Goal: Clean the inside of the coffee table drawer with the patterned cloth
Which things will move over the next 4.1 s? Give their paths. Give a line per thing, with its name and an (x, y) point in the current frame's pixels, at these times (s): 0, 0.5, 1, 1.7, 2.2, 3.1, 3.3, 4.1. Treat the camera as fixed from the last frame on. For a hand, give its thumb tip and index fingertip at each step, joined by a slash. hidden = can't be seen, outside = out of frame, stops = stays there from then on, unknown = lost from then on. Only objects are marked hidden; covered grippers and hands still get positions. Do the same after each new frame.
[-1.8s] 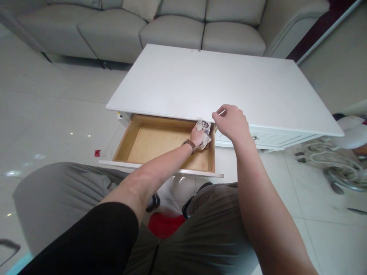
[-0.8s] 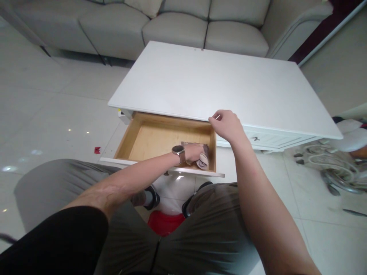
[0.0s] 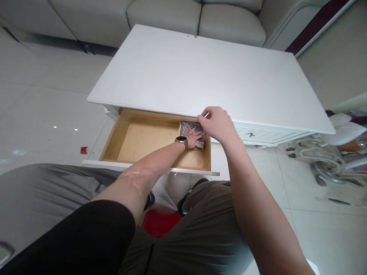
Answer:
patterned cloth: (192, 134) (166, 140) (134, 147) (193, 152) (156, 137) (192, 147) (184, 141) (147, 138)
wooden drawer with white front: (158, 142) (158, 142) (158, 142) (159, 143) (161, 143) (162, 143) (161, 142) (165, 143)
right hand: (200, 117)/(200, 118) (198, 121)/(198, 122) (197, 124)/(196, 125) (207, 136)/(211, 128) (208, 141)/(212, 128) (209, 139)/(211, 132) stops

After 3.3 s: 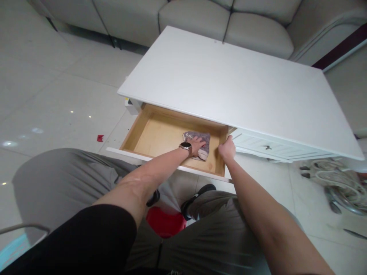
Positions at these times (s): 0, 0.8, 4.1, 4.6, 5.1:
patterned cloth: (197, 144) (163, 136) (136, 135) (159, 127) (205, 138)
left hand: (195, 157)/(203, 147) (166, 144)/(170, 139) (175, 173)/(187, 175) (177, 173)/(180, 174) (177, 171)/(182, 167)
right hand: (223, 145)/(226, 140) (223, 145)/(226, 140) (131, 133)/(130, 123) (158, 128)/(154, 127) (207, 144)/(203, 139)

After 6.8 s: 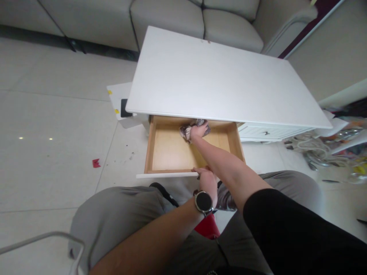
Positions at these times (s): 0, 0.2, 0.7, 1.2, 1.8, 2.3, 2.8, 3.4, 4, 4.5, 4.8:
patterned cloth: (194, 130) (218, 132) (194, 137) (229, 138) (229, 140) (229, 142) (221, 138) stops
right hand: (198, 127)/(206, 120) (220, 129)/(228, 121) (196, 146)/(187, 140) (227, 147)/(226, 148) (234, 147)/(227, 143) (236, 148)/(230, 143) (219, 146)/(215, 139) (214, 149)/(210, 141) stops

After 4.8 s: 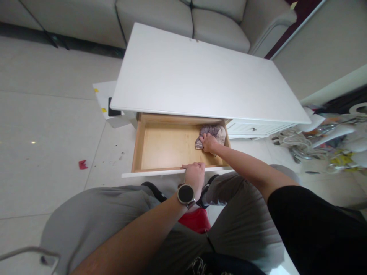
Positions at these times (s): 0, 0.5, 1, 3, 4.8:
patterned cloth: (210, 137) (210, 137) (211, 137) (209, 155) hidden
left hand: (197, 169)/(197, 166) (197, 170)/(198, 165) (197, 170)/(197, 165) (199, 169)/(199, 167) (216, 181)/(221, 173)
right hand: (204, 148)/(202, 140) (203, 148)/(201, 140) (203, 148)/(201, 140) (212, 160)/(209, 155) unknown

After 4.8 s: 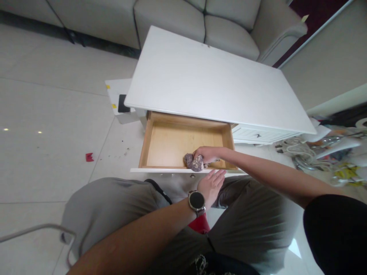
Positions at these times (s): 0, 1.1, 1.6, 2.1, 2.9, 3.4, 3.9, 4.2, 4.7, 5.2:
patterned cloth: hidden hidden (225, 158) (203, 151) (173, 140) (222, 134) (219, 152) (216, 167) (187, 156) (190, 137)
wooden drawer with white front: (188, 144) (188, 144) (188, 144) (188, 144) (188, 144) (188, 144) (188, 144) (188, 144) (190, 140) (192, 134)
left hand: (219, 183)/(225, 176) (220, 184)/(221, 183) (220, 184)/(219, 186) (219, 184)/(222, 181) (219, 184)/(219, 185) (217, 184)/(218, 185) (220, 185)/(219, 187) (221, 200)/(219, 202) (214, 194)/(214, 195) unknown

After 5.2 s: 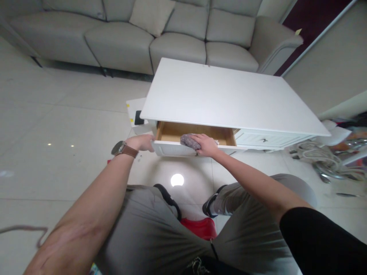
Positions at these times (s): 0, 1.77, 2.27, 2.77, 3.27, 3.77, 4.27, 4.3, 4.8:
patterned cloth: (194, 142) (230, 145) (251, 149) (245, 154) (222, 149) (202, 146) (165, 144) (165, 144) (219, 148)
right hand: (197, 150)/(189, 137) (228, 149)/(227, 140) (250, 148)/(253, 146) (249, 147)/(249, 144) (217, 150)/(220, 141) (198, 152)/(200, 139) (162, 150)/(163, 138) (164, 151)/(164, 138) (216, 153)/(218, 141)

